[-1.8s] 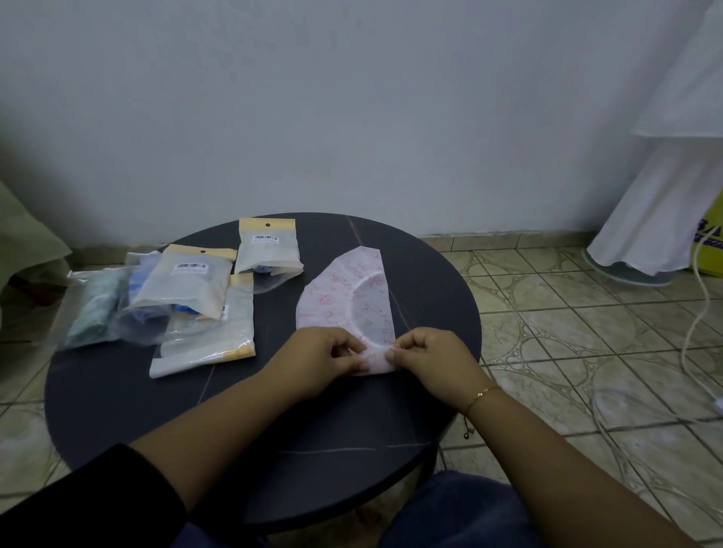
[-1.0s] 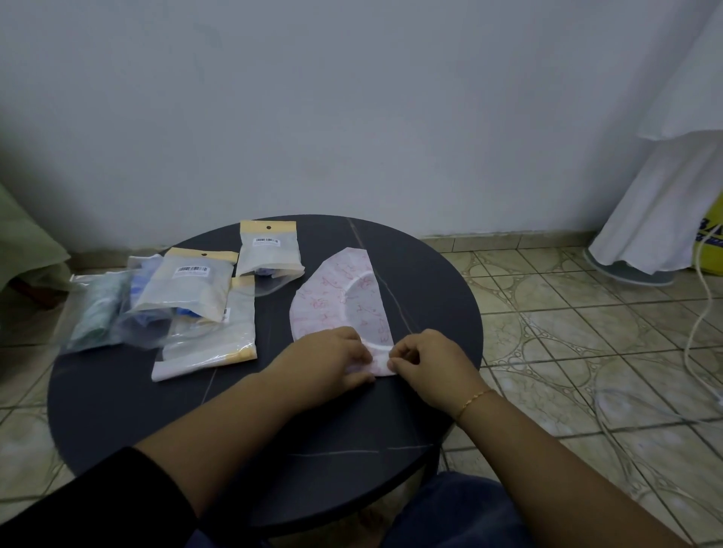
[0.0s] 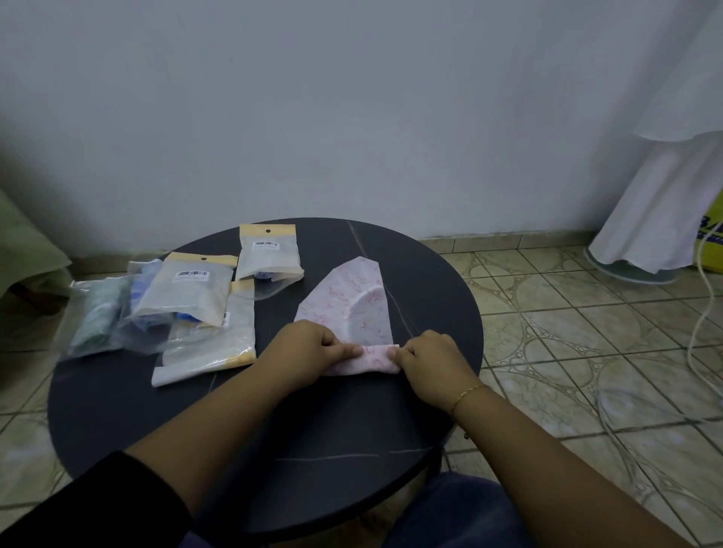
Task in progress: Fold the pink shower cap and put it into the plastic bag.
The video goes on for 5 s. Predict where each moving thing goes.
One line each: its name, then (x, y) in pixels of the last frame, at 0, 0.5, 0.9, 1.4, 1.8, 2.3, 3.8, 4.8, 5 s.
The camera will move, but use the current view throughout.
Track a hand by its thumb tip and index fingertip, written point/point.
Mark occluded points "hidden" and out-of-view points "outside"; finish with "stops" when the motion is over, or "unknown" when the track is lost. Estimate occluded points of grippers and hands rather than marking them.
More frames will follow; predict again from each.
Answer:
left hand: (362, 345)/(329, 364) (361, 350)/(342, 351) (354, 358)/(367, 348) (354, 352)/(359, 339) (348, 339)/(336, 342) (351, 352)/(357, 343) (336, 336)/(329, 336) (361, 361)/(347, 353) (350, 354)/(329, 369)
right hand: (389, 343)/(405, 367) (383, 346)/(398, 349) (381, 344)/(368, 345) (380, 354)/(380, 344) (383, 339)/(391, 335) (382, 336)/(370, 330) (375, 333)/(397, 325) (367, 349)/(383, 370) (364, 346)/(365, 349)

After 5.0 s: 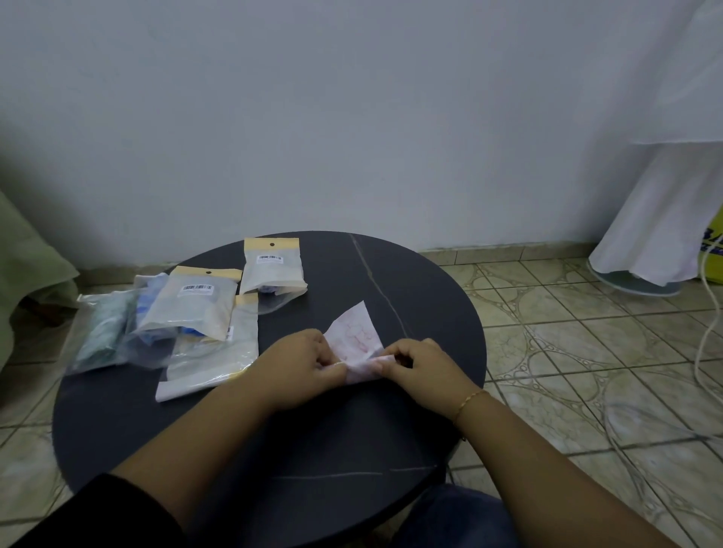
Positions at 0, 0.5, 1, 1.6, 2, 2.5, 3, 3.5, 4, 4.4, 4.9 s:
pink shower cap: (356, 342) (355, 344) (356, 345) (359, 341) (359, 340) (354, 340) (354, 342) (351, 339) (343, 344) (286, 344) (337, 343)
left hand: (353, 369)/(332, 384) (338, 352)/(341, 349) (342, 351)/(353, 350) (354, 366)/(354, 348) (347, 341)/(345, 338) (345, 331)/(345, 314) (356, 348)/(351, 325) (345, 350)/(339, 309) (345, 353)/(340, 305) (348, 368)/(343, 316) (345, 371)/(331, 324)
right hand: (367, 361)/(368, 364) (363, 344)/(385, 361) (365, 352)/(363, 315) (366, 371)/(372, 336) (379, 336)/(382, 353) (372, 326)/(377, 322) (360, 345)/(361, 336) (368, 318)/(387, 326) (348, 348)/(343, 314) (343, 346)/(343, 317) (349, 350)/(348, 320)

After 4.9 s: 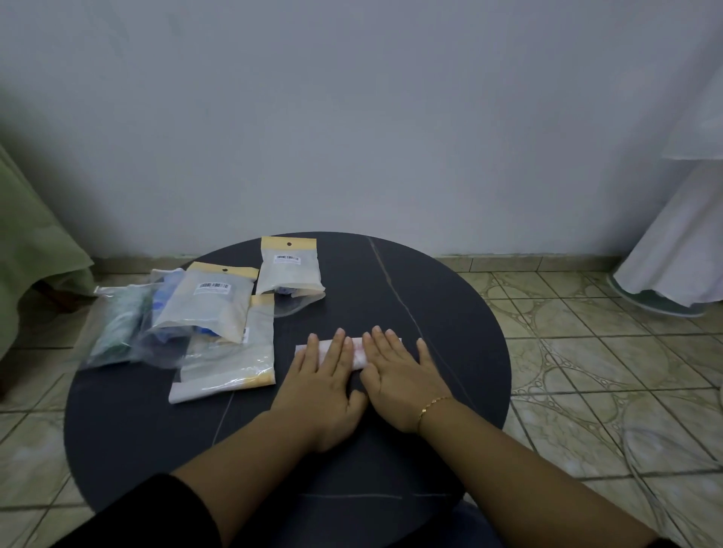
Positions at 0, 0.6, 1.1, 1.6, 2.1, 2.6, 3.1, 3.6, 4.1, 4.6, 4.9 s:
pink shower cap: (356, 353) (355, 352) (374, 357) (355, 329) (278, 331) (287, 330) (386, 347) (468, 329) (464, 352) (456, 418) (433, 406)
yellow-topped plastic bag (pink cap's bag): (228, 357) (228, 357) (228, 357) (228, 357) (228, 357) (228, 362) (338, 377) (392, 349) (383, 356) (368, 348) (377, 344)
left hand: (364, 383)/(350, 331) (362, 392)/(342, 332) (358, 356)/(329, 328) (357, 341)/(358, 342) (211, 346)/(195, 339) (207, 388)/(202, 369) (330, 407)/(299, 364) (421, 376)/(415, 335) (412, 408)/(422, 394) (415, 408)/(397, 366) (420, 405)/(404, 346)
right hand: (368, 361)/(367, 328) (371, 344)/(379, 305) (388, 355)/(386, 346) (361, 347)/(361, 323) (283, 346)/(285, 311) (292, 349)/(294, 319) (401, 366)/(390, 341) (474, 346)/(471, 318) (480, 359)/(473, 330) (485, 423)/(444, 395) (449, 421)/(427, 385)

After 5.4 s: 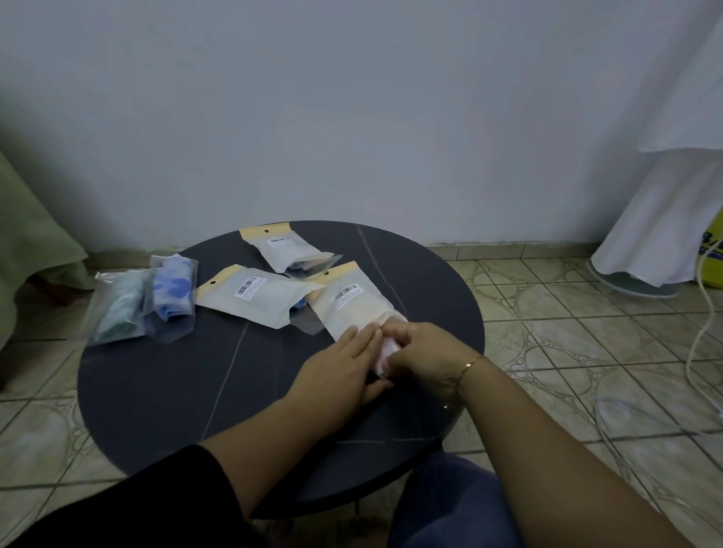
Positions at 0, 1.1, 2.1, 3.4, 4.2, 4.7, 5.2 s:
pink shower cap: (387, 345) hidden hidden hidden hidden (392, 279) (396, 271)
yellow-topped plastic bag (pink cap's bag): (358, 308) (355, 303) (376, 314) (385, 304) (387, 303) (400, 278) (369, 283)
left hand: (395, 373)/(388, 317) (371, 395)/(378, 356) (331, 368)/(369, 344) (354, 324)/(336, 301) (355, 320)/(346, 288) (399, 308)/(405, 296) (397, 299)/(385, 271)
right hand: (384, 370)/(362, 341) (391, 335)/(383, 315) (417, 374)/(406, 364) (416, 328)/(422, 334) (379, 345)/(396, 301) (401, 298)/(430, 298) (391, 284)/(386, 260)

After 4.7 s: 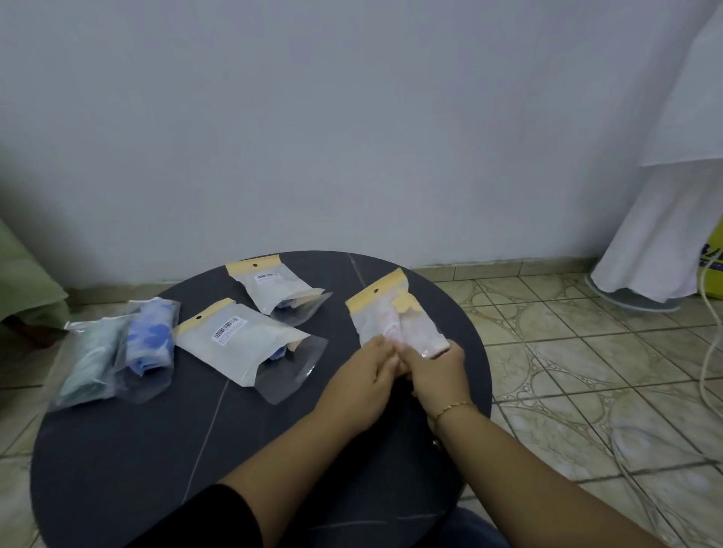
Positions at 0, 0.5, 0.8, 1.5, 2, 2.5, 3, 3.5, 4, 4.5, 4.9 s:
pink shower cap: (387, 319) (391, 309) (393, 304) (397, 292) (399, 303) stops
yellow-topped plastic bag (pink cap's bag): (395, 319) (363, 324) (366, 319) (396, 296) (399, 303) stops
yellow-topped plastic bag with blue cap: (243, 342) (243, 342) (243, 342) (243, 342) (238, 337) (243, 397) (248, 401) (253, 392) (249, 393) (244, 393) (241, 395)
left hand: (397, 353)/(402, 337) (394, 338)/(380, 307) (393, 347)/(385, 310) (388, 306)/(388, 296) (263, 354)/(265, 343) (180, 482)/(237, 431) (220, 479)/(224, 468) (205, 464)/(204, 449) (202, 464)/(201, 457) (204, 451)/(196, 463) (195, 460)/(224, 412)
right hand: (398, 340)/(430, 335) (387, 323)/(380, 296) (389, 328)/(385, 304) (392, 316)/(394, 302) (343, 363)/(310, 330) (296, 473)/(268, 442) (286, 423)/(285, 441) (276, 460)/(276, 440) (285, 442)/(299, 460) (282, 423)/(319, 445) (279, 423)/(273, 406)

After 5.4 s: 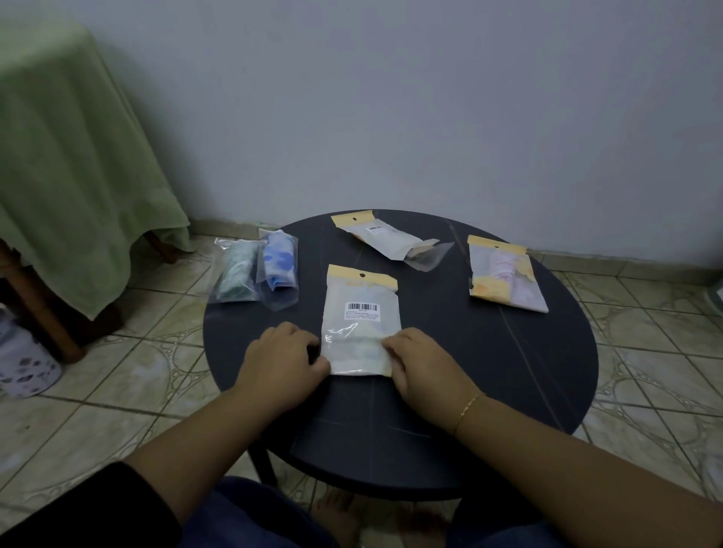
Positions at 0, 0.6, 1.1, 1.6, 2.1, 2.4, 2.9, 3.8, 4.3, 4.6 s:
yellow-topped plastic bag with blue cap: (361, 321) (416, 337) (418, 341) (420, 342) (446, 339) (496, 308) (470, 271) (461, 259) stops
yellow-topped plastic bag with barcode: (386, 238) (386, 238) (386, 238) (386, 238) (386, 238) (386, 238) (390, 238) (381, 281) (387, 296) (386, 293)
left hand: (326, 354)/(322, 348) (401, 321)/(415, 336) (422, 326)/(411, 298) (423, 329)/(409, 301) (438, 321)/(417, 290) (425, 290)/(416, 255) (413, 286)/(411, 281) (365, 352)/(379, 333) (362, 347)/(363, 336) (358, 335)/(361, 328)
right hand: (390, 353)/(377, 335) (437, 324)/(447, 352) (420, 338)/(415, 304) (419, 335)/(420, 301) (472, 325)/(457, 302) (542, 300)/(522, 281) (502, 270)/(501, 257) (405, 335)/(392, 317) (416, 335)/(403, 328) (410, 341)/(408, 336)

